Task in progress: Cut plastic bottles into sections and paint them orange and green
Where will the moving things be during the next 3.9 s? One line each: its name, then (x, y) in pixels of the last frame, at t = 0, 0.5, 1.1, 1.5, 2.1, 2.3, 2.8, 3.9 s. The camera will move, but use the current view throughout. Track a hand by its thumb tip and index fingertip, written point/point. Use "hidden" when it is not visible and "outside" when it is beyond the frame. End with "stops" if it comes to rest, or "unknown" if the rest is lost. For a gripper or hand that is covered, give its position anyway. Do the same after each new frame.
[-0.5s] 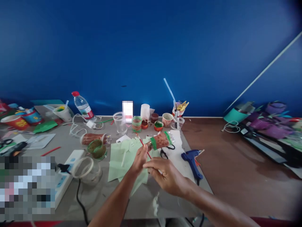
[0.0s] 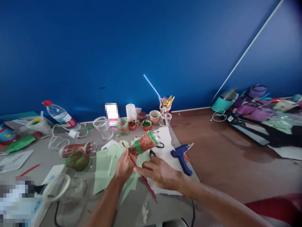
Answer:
orange and green painted bottle section: (147, 142) (141, 139) (136, 135) (135, 135) (135, 135) (133, 134) (134, 134) (136, 136)
red paintbrush: (139, 171) (151, 159) (174, 158) (173, 162) (173, 160) (172, 160) (174, 160) (175, 158)
right hand: (149, 171)/(135, 169) (151, 167)/(144, 157) (165, 151)/(162, 147) (162, 153)/(158, 148) (161, 152)/(156, 148) (161, 151)/(156, 148) (162, 151)/(158, 149) (164, 149)/(159, 148)

